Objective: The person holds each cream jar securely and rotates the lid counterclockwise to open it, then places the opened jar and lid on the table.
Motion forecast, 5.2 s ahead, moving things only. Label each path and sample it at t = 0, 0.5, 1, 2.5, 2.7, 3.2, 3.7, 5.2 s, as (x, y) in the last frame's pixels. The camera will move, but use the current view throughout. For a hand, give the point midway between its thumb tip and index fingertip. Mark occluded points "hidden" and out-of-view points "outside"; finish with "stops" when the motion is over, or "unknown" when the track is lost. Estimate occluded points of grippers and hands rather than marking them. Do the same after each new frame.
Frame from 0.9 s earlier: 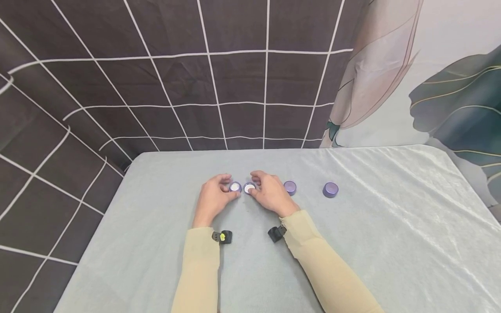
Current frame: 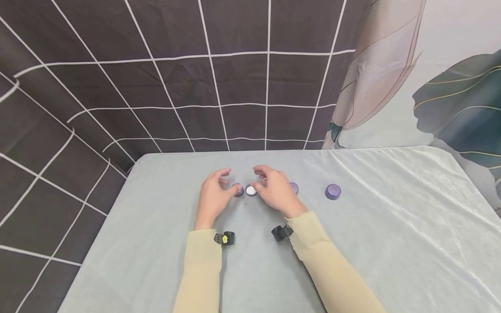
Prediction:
left hand: (237, 178) (240, 175) (249, 175) (288, 189) (290, 190) (293, 192) (296, 192) (294, 187)
right hand: (256, 176) (264, 172) (277, 170) (294, 177) (295, 178) stops

